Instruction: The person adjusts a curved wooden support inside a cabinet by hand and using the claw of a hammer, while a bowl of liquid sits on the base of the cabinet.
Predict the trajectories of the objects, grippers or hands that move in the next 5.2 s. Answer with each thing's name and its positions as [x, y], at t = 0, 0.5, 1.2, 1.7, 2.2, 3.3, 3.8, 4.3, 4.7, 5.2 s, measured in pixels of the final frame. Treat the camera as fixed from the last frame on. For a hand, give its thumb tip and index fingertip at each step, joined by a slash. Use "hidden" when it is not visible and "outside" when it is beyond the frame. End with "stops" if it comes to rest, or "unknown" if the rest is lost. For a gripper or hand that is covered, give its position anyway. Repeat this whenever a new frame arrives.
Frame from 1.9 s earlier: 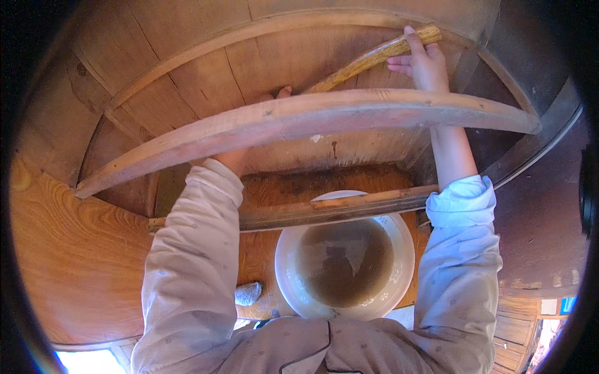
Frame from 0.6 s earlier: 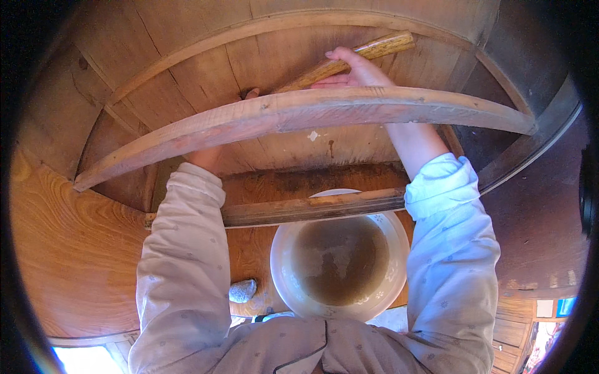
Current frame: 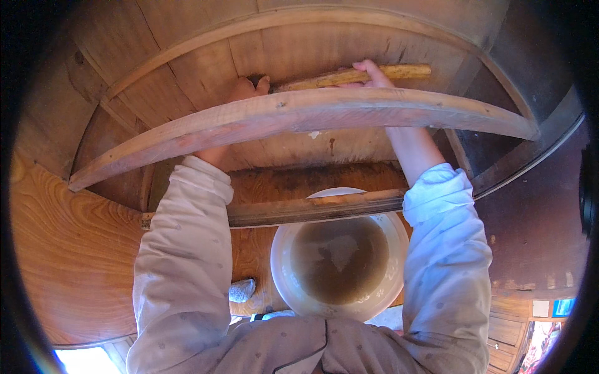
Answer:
claw hammer with wooden handle: [341, 77] hidden hidden [350, 73] [333, 64] hidden [363, 115] [350, 111] [330, 62] [330, 61]
left hand: [259, 87]/[255, 90] [252, 102]/[247, 103] [257, 94]/[250, 95] [257, 95]/[249, 95] [258, 90]/[249, 90] [264, 89]/[250, 83] [266, 98]/[252, 88] [258, 103]/[249, 87] [259, 94]/[245, 88] [268, 92]/[254, 88]
right hand: [352, 64]/[338, 78] [357, 80]/[342, 80] [356, 79]/[343, 81] [351, 72]/[333, 75] [327, 49]/[327, 58] [397, 102]/[397, 90] [381, 133]/[404, 116] [416, 78]/[416, 71] [380, 37]/[380, 43] [345, 36]/[349, 44]

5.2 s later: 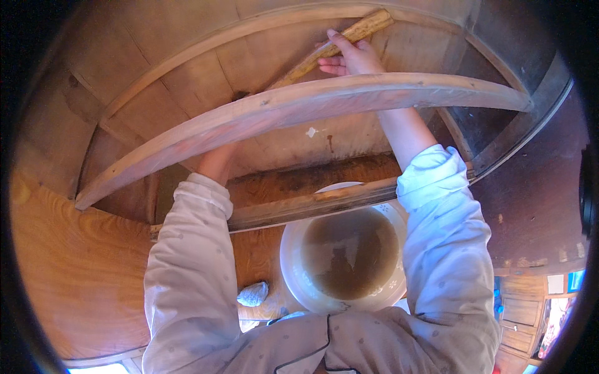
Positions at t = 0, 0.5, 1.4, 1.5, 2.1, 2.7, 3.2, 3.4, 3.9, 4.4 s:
left hand: [259, 97]/[245, 95] [258, 98]/[244, 95] [251, 99]/[238, 98] [252, 99]/[239, 98] [251, 97]/[238, 97] [250, 92]/[239, 94] [266, 87]/[250, 84] [245, 103]/[223, 103] [253, 105]/[245, 106] [248, 103]/[240, 103]
right hand: [326, 32]/[332, 40] [327, 32]/[330, 42] [324, 25]/[318, 43] [320, 26]/[314, 43] [337, 24]/[335, 38] [341, 27]/[336, 46] [354, 31]/[347, 47] [323, 31]/[325, 46] [337, 28]/[328, 38] [338, 35]/[335, 42]

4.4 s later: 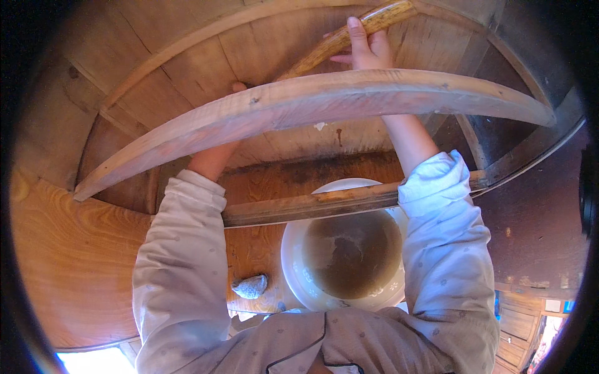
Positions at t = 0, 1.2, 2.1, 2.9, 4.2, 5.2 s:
claw hammer with wooden handle: [330, 46] [324, 49] [336, 50] [329, 48] [340, 52] [342, 53]
left hand: [253, 90]/[245, 90] [252, 85]/[241, 79] [261, 85]/[249, 85] [268, 81]/[258, 83] [270, 85]/[259, 90] [250, 100]/[244, 85]
right hand: [351, 21]/[348, 29] [332, 28]/[332, 37] [330, 33]/[331, 53] [318, 34]/[324, 54] [329, 43]/[335, 55] [333, 42]/[332, 55]

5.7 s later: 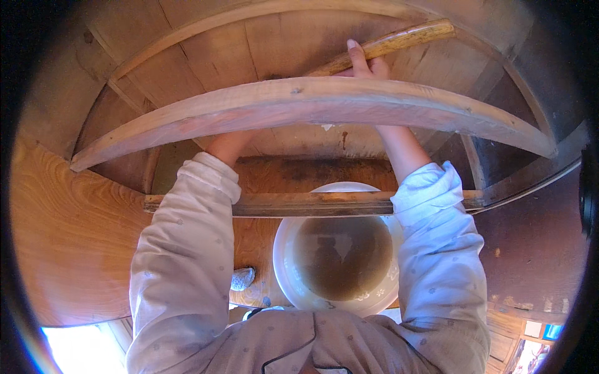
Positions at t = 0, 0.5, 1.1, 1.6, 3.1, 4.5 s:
claw hammer with wooden handle: [356, 57] [350, 49] [368, 68] [361, 86] [447, 306] [459, 278]
left hand: [270, 90]/[261, 78] [272, 91]/[264, 82] [208, 152]/[206, 151] [199, 252]/[200, 250] [171, 212]/[157, 195] [281, 218]/[280, 192]
right hand: [349, 46]/[349, 58] [324, 46]/[332, 60] [367, 39]/[365, 55] [362, 27]/[357, 40] [456, 292]/[452, 289] [457, 270]/[459, 273]

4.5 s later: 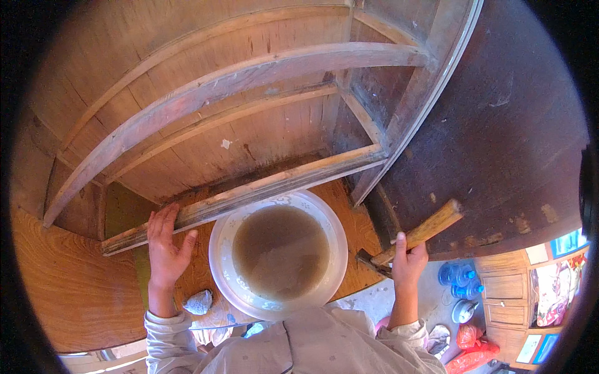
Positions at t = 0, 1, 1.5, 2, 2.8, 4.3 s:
claw hammer with wooden handle: [408, 242] [395, 246] [393, 243] [393, 244] [453, 279] hidden
left hand: [187, 231]/[177, 207] [257, 125]/[264, 100] [219, 181]/[219, 172] [111, 155]/[107, 140] [92, 183]/[73, 172] [128, 181]/[105, 149]
right hand: [401, 235]/[407, 238] [389, 242]/[392, 247] [384, 239]/[386, 241] [382, 241]/[385, 240] unknown

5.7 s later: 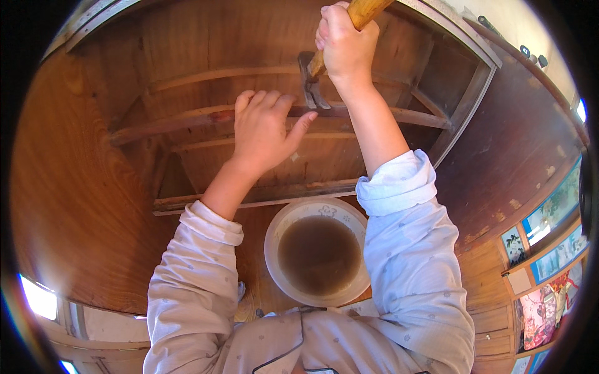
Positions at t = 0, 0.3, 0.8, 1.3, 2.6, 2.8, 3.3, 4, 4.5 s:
claw hammer with wooden handle: [348, 23] [360, 29] [375, 53] [350, 22] [374, 64] [376, 82] [414, 92] [464, 88] [441, 65]
left hand: [310, 115]/[292, 102] [313, 118]/[291, 101] [315, 121]/[291, 102] [316, 115]/[290, 102] [317, 122]/[291, 104] [317, 124]/[292, 104] [320, 134]/[293, 100] [379, 126]/[369, 102] [392, 126]/[367, 115]
right hand: [329, 9]/[327, 25] [335, 11]/[337, 30] [344, 32]/[351, 54] [329, 8]/[334, 24] [345, 39]/[353, 64] [355, 55]/[360, 81] [400, 59]/[397, 84] [453, 70]/[451, 82] [422, 52]/[423, 66]

